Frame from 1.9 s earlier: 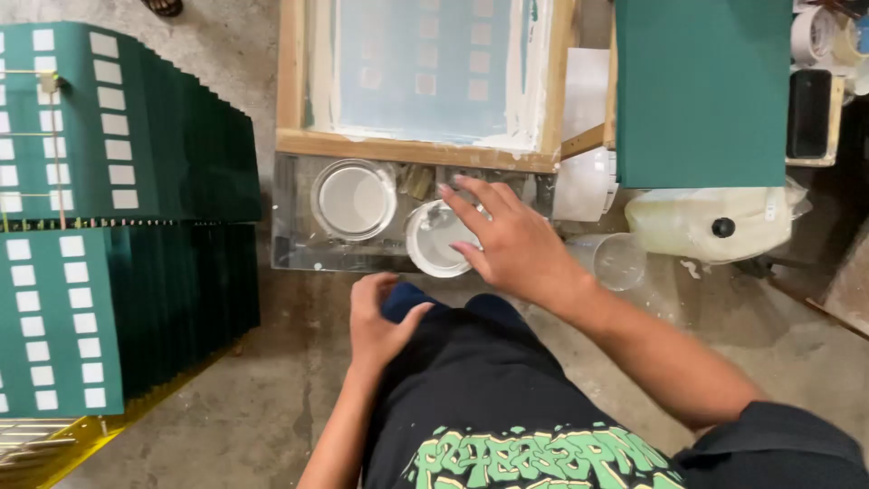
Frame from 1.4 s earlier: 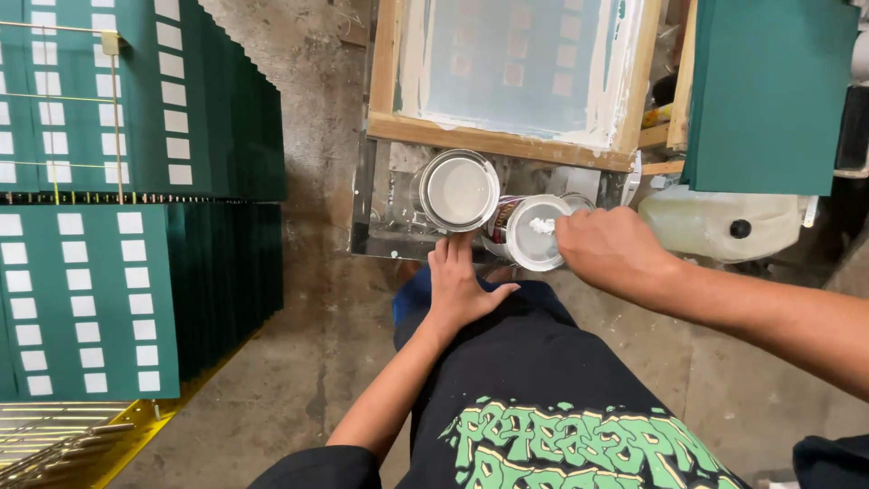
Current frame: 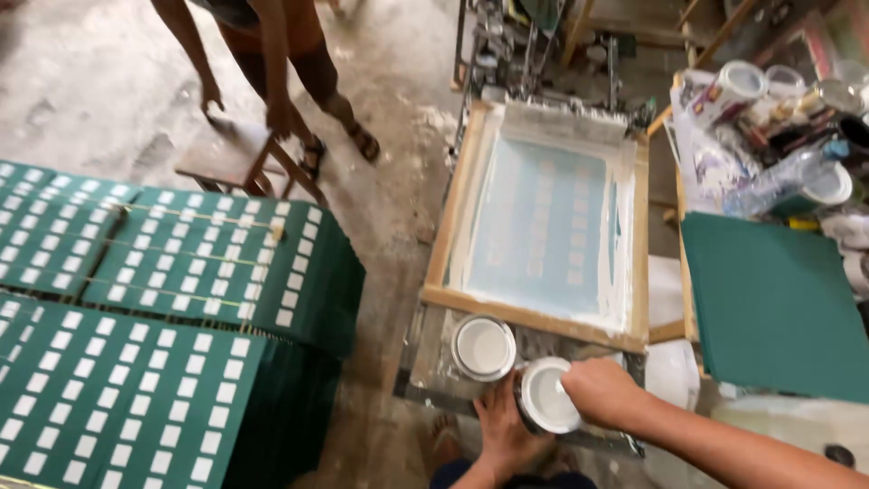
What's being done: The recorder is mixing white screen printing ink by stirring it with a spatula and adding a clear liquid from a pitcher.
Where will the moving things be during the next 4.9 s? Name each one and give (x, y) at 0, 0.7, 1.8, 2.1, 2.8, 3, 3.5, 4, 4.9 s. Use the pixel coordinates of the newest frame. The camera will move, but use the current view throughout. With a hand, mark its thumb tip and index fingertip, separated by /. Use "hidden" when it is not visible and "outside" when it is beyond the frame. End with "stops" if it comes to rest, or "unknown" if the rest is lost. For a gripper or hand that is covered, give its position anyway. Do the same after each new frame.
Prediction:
white ink can with purple label: (549, 395) (533, 382) (556, 362) (560, 359) (554, 356) (552, 355) (561, 357) (575, 361) (563, 354)
ink-coated spatula: (551, 387) (541, 375) (564, 359) (563, 360) (562, 362) (557, 346) (585, 344) (585, 344) (580, 369)
left hand: (555, 428)/(513, 370) (537, 405)/(501, 354) (551, 401)/(520, 345) (551, 402)/(519, 342) (550, 402)/(519, 343) (553, 401)/(517, 343) (551, 403)/(519, 344) (552, 405)/(525, 347) (558, 407)/(525, 345)
right hand: (576, 394)/(584, 396) (549, 380)/(561, 381) (581, 376)/(589, 378) (579, 362)/(585, 363) (571, 364)/(584, 368) (569, 362)/(579, 365) (640, 418)/(647, 390) (596, 474)/(608, 424) (613, 387)/(619, 391)

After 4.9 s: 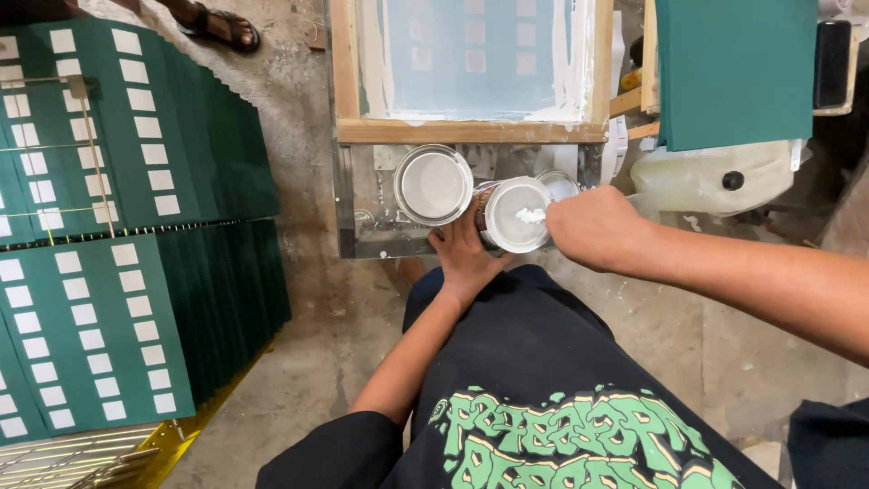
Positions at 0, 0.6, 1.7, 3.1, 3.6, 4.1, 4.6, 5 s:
ink-coated spatula: (534, 216) (524, 225) (518, 209) (525, 200) (511, 214) (514, 194) (517, 201) (519, 207)
right hand: (570, 228)/(575, 230) (546, 236)/(560, 233) (532, 217)/(551, 219) (540, 211)/(558, 213) (526, 217)/(542, 215) (539, 212)/(543, 209) (539, 213)/(544, 212) (545, 205)/(547, 204)

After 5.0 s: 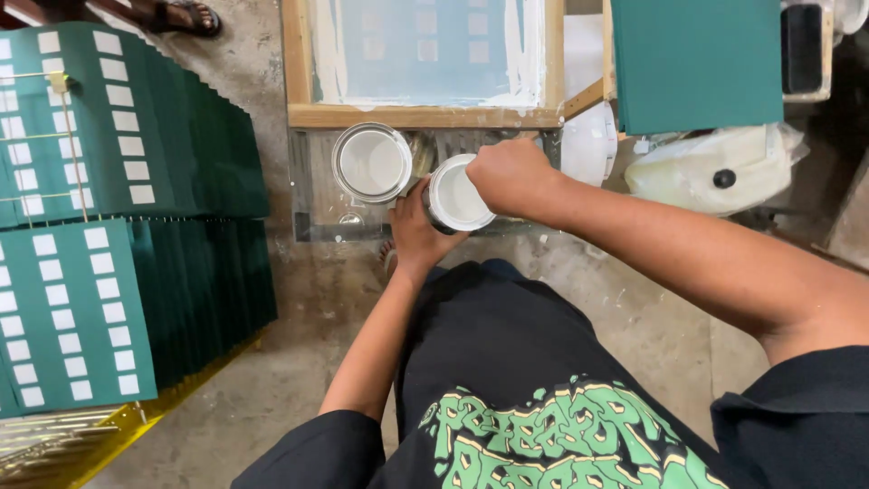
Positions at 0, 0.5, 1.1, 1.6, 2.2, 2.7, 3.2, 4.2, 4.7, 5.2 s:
ink-coated spatula: (470, 188) (474, 195) (469, 175) (464, 183) (465, 195) (465, 205) (455, 198) (466, 196) (456, 200) (455, 192)
right hand: (494, 185)/(498, 184) (503, 197)/(505, 190) (496, 183)/(499, 182) (495, 193)/(499, 190) (497, 190)/(500, 192) (493, 203)/(494, 201) (470, 202)/(484, 201) (479, 204)/(495, 207) (484, 201)/(495, 197) (474, 197)/(489, 193)

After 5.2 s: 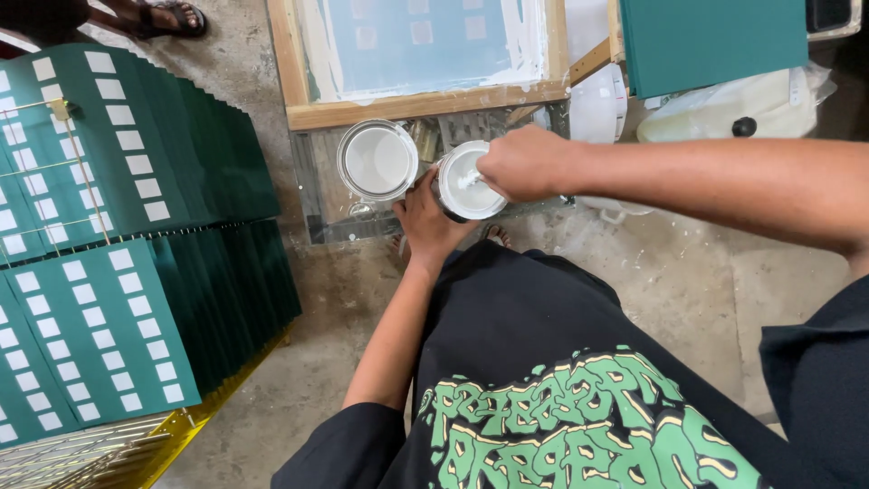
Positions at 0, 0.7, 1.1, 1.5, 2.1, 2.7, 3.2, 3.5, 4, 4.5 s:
left hand: (480, 214)/(434, 170) (480, 216)/(433, 169) (480, 217)/(434, 171) (480, 216)/(434, 172) (479, 218)/(437, 169) (482, 216)/(435, 170) (480, 223)/(437, 170) (488, 215)/(445, 164) (493, 213)/(451, 160) (485, 210)/(441, 157)
right hand: (491, 182)/(506, 177) (505, 184)/(508, 182) (505, 184)/(510, 183) (505, 187)/(512, 186) (505, 195)/(505, 190) (494, 191)/(496, 185) (502, 192)/(504, 190) (493, 191)/(499, 186) (492, 185)/(493, 184) (492, 172)/(494, 171)

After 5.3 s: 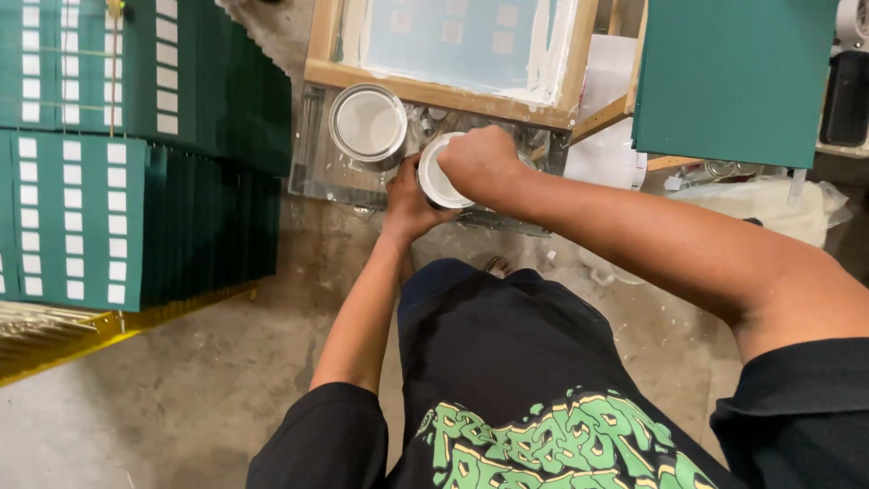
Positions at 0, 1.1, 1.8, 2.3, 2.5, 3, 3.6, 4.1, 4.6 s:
ink-coated spatula: hidden (438, 152) (451, 162) (448, 148) (449, 171) (448, 160) (435, 148) hidden hidden
left hand: (456, 211)/(425, 155) (454, 200)/(419, 143) (452, 201)/(419, 143) (449, 203)/(419, 140) (448, 202)/(420, 139) (447, 197)/(412, 137) (446, 194)/(407, 137) (446, 199)/(415, 141) (447, 200)/(413, 143)
right hand: (458, 171)/(461, 170) (455, 166)/(464, 166) (472, 173)/(478, 168) (463, 149)/(482, 149) (468, 180)/(484, 176) (464, 172)/(475, 176) (450, 170)/(461, 172) (457, 167)/(462, 168) (457, 163)/(463, 163)

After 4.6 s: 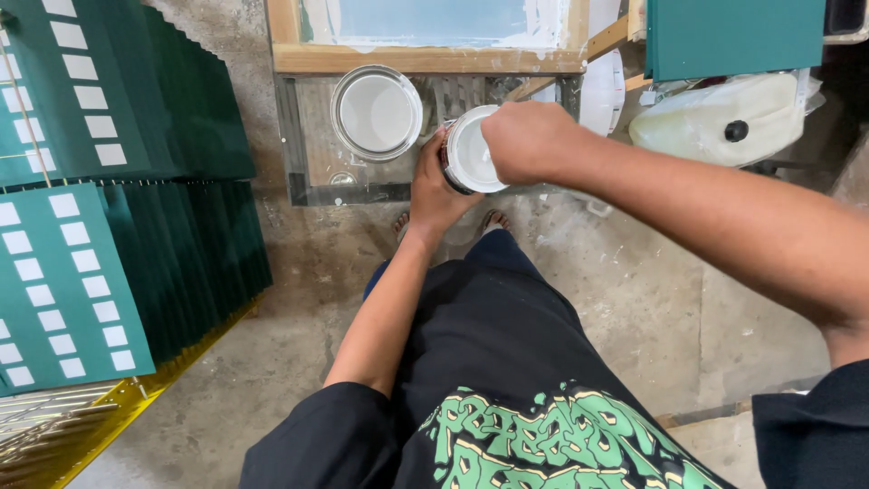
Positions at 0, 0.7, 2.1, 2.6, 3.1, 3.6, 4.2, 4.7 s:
ink-coated spatula: hidden (503, 134) (477, 147) (481, 145) (498, 139) (490, 153) (487, 150) (479, 131)
right hand: (506, 153)/(511, 151) (532, 148)/(544, 147) (495, 161)/(510, 160) (514, 161)/(517, 159) (525, 151)/(530, 152) (512, 148)/(530, 142) (509, 164)/(524, 163) (505, 150)/(507, 148)

